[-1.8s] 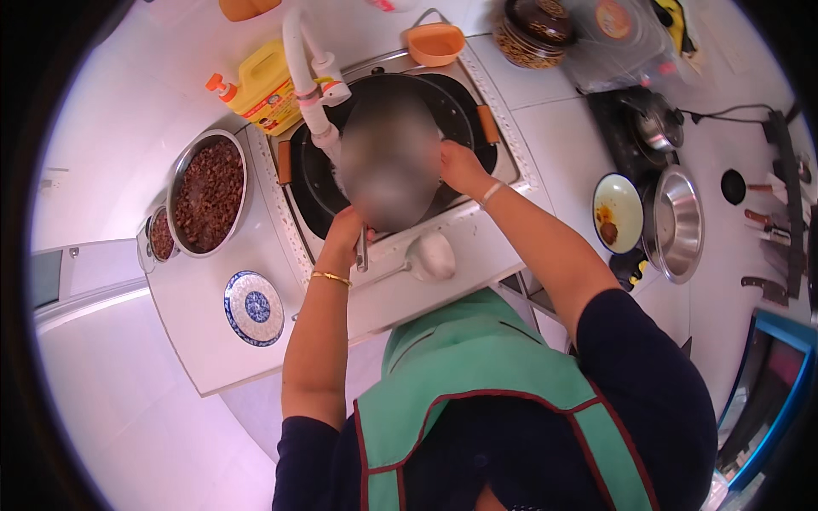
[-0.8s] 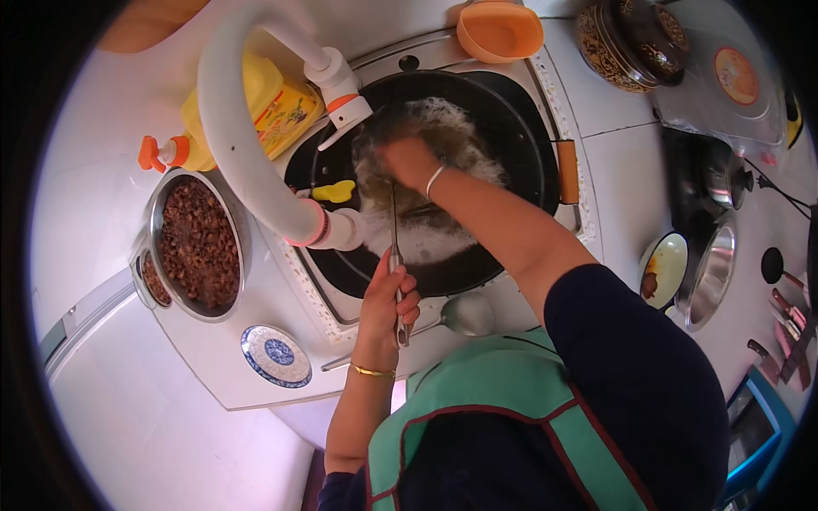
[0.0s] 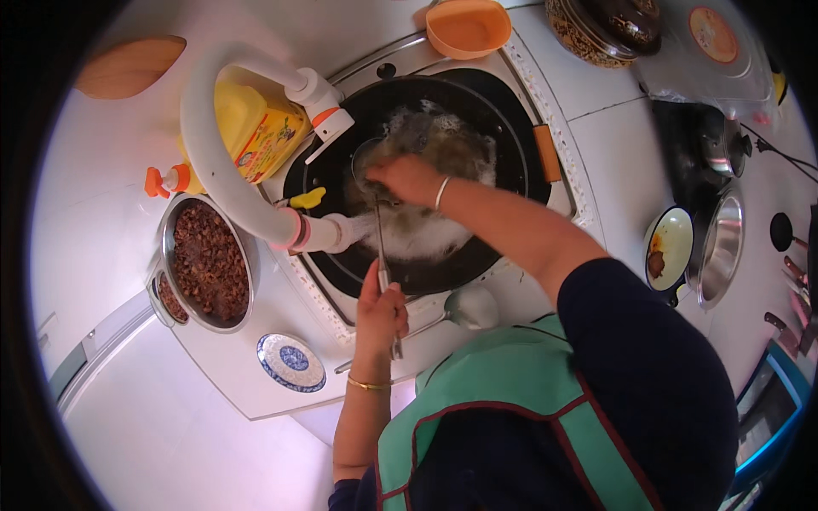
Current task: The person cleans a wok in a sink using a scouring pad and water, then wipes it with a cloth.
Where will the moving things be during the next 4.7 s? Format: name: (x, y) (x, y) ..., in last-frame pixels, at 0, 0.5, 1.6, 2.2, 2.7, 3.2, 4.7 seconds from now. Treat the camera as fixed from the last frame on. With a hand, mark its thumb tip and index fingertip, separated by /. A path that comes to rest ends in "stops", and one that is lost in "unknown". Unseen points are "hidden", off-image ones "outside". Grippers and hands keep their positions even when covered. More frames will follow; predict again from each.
steel ladle: (381, 236) (378, 228) (385, 226) (405, 234) (377, 245) (400, 247) (438, 335)
steel wool scouring pad: (373, 179) (403, 189) (404, 171) (392, 158) (421, 149) (389, 173) (403, 199)
left hand: (395, 287)/(382, 260) (396, 283)/(379, 254) (373, 264)/(389, 254) (417, 270)/(402, 248) (394, 299)/(382, 283) (400, 304)/(386, 277) (402, 360)/(407, 347)
right hand: (392, 171)/(384, 166) (410, 182)/(405, 171) (410, 175)/(404, 163) (397, 189)/(389, 178) (420, 165)/(418, 143) (382, 187)/(384, 161) (479, 193)/(473, 183)

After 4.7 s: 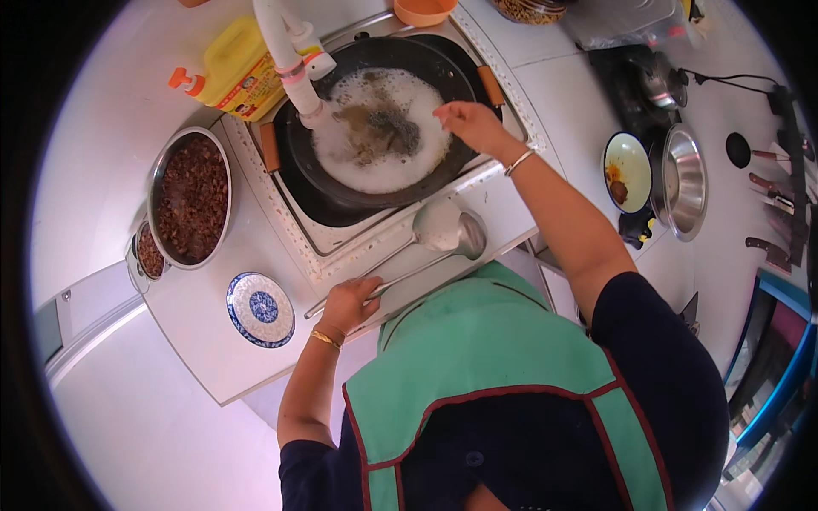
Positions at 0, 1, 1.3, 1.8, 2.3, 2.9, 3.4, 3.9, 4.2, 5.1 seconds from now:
steel wool scouring pad: (396, 130) (396, 130) (396, 130) (396, 130) hidden hidden hidden (326, 152) (439, 169) (459, 125)
dark chopstick: hidden (405, 91) (398, 159) (284, 264) (276, 298) (271, 307) stops
dark chopstick: hidden (403, 86) (404, 155) (374, 179) (279, 318) (249, 321) stops
left hand: (375, 300)/(380, 283) (368, 169)/(369, 160) (387, 162)/(384, 146) (296, 301)/(298, 303) (277, 327)/(273, 318) (290, 186)/(287, 189) (287, 157)/(289, 162) (288, 153)/(288, 156) (283, 155)/(276, 156) (282, 150)/(274, 152)
right hand: (442, 119)/(437, 116) (440, 83)/(446, 82) (420, 161)/(426, 168) (416, 158)/(414, 163) (295, 293)/(289, 288) (414, 167)/(404, 159) (314, 137)/(316, 134) (321, 150)/(331, 149) (464, 166)/(462, 160) (479, 123)/(479, 122)

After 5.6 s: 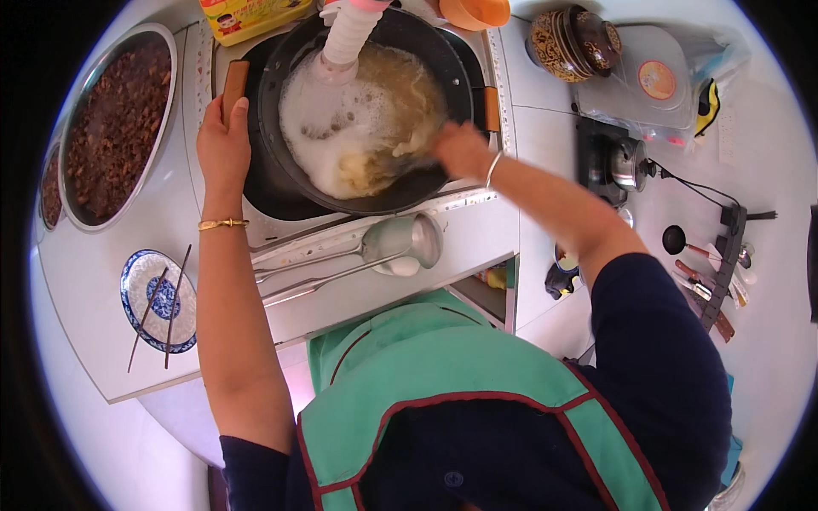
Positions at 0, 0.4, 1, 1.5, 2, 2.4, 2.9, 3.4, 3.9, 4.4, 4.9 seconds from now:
black wok with wooden handles: (366, 112) (365, 110) (361, 114) (363, 108) (359, 106) (366, 102) (394, 98) (380, 100) stops
steel wool scouring pad: (415, 160) (399, 191) (359, 186) (373, 191) (270, 121) (281, 73) (318, 56) (333, 48) (359, 39) (367, 192) (448, 97)
left hand: (239, 97)/(224, 95) (237, 102)/(223, 100) (234, 114)/(221, 113) (236, 114)/(227, 112) (229, 125)/(225, 128) (236, 126)/(230, 128) (253, 113)/(247, 109) (236, 139)/(231, 138) (242, 146)/(235, 142) (242, 136)/(237, 137) (243, 135)/(237, 134)
right hand: (447, 161)/(440, 154) (423, 192)/(415, 188) (375, 201)/(374, 188) (384, 198)/(384, 187) (267, 124)/(279, 120) (278, 64)/(288, 63) (328, 38)/(326, 40) (367, 17)/(361, 27) (371, 28)/(373, 34) (363, 197)/(368, 190) (462, 118)/(458, 112)

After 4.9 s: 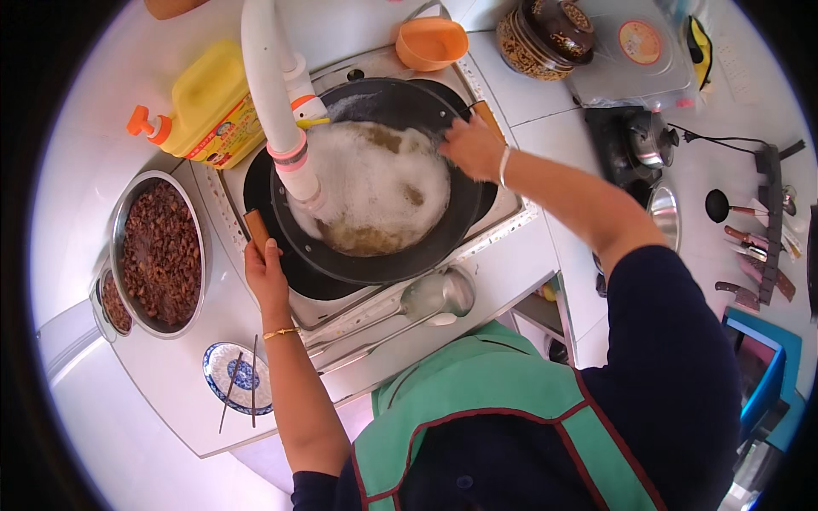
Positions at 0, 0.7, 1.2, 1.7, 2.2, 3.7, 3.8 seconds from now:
black wok with wooden handles: (376, 181) (397, 187) (476, 181) (486, 160) (362, 196) (362, 189) (362, 188)
steel wool scouring pad: (444, 141) (488, 114) (533, 64) (552, 34) (469, 150) (332, 242) (314, 217)
left hand: (271, 240)/(267, 238) (279, 225)/(287, 238) (377, 241)/(380, 257) (376, 226)/(380, 243) (258, 235)/(263, 245) (274, 243)/(268, 239) (273, 242)/(267, 238)
right hand: (462, 158)/(457, 154) (479, 114)/(487, 106) (516, 66)/(530, 57) (526, 19)/(547, 14) (465, 139)/(474, 140) (354, 236)/(346, 231) (336, 220)/(330, 215)

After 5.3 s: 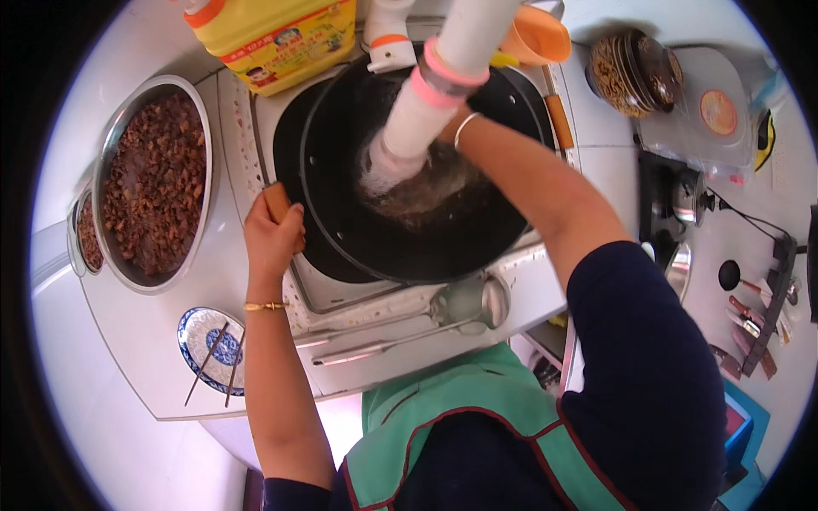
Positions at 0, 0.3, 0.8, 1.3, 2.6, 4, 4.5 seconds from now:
black wok with wooden handles: (428, 164) (421, 164) (425, 162) (427, 166) (441, 174) (441, 174) (422, 162)
steel ladle: (412, 336) (412, 336) (412, 336) (412, 336) (436, 327) (553, 272) (553, 272)
steel spatula: (386, 322) (386, 322) (386, 322) (386, 322) (386, 322) (529, 294) (498, 231)
steel wool scouring pad: hidden (454, 235) (451, 100) (444, 116) (420, 177) stops
left hand: (297, 204)/(288, 195) (296, 203)/(287, 194) (299, 204)/(289, 191) (301, 202)/(291, 192) (425, 332)/(430, 322) (521, 261)/(525, 255) (283, 193)/(275, 184)
right hand: (424, 109)/(420, 104) (471, 211)/(457, 207) (457, 121)/(456, 118) (441, 145)/(438, 142) (491, 247)/(485, 227) (520, 212)/(561, 155) (477, 201)/(469, 194)

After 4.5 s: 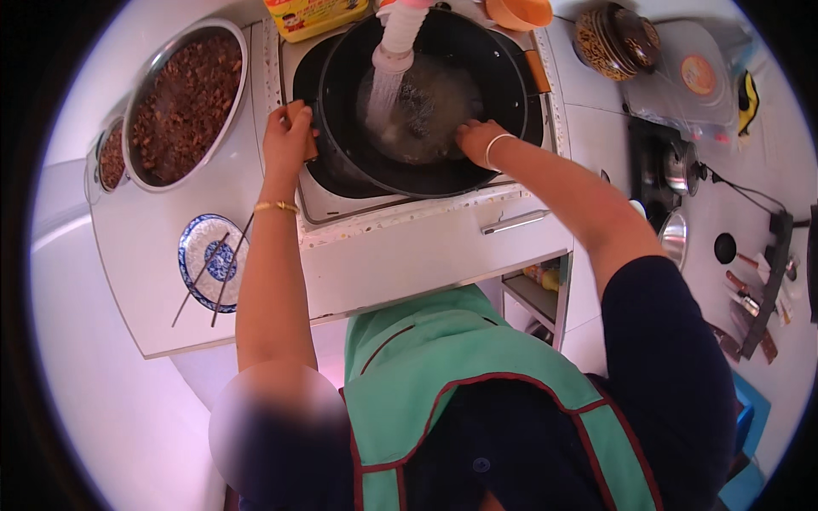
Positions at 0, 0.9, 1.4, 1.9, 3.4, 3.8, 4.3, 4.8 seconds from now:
steel spatula: (486, 153) (455, 104) (444, 117) hidden (499, 191) (512, 187) (430, 133) (518, 124)
left hand: (303, 112)/(296, 106) (315, 100)/(316, 110) (314, 103)/(312, 117) (318, 102)/(316, 115) (316, 104)/(317, 113) (316, 105)/(315, 117) (323, 102)/(319, 114) (326, 98)/(323, 110)
right hand: (474, 148)/(467, 143) (418, 137)/(399, 132) (428, 146)/(416, 138) (424, 126)/(419, 119) (430, 145)/(417, 139) (446, 154)/(449, 154) (454, 156)/(443, 127) (408, 120)/(412, 122)

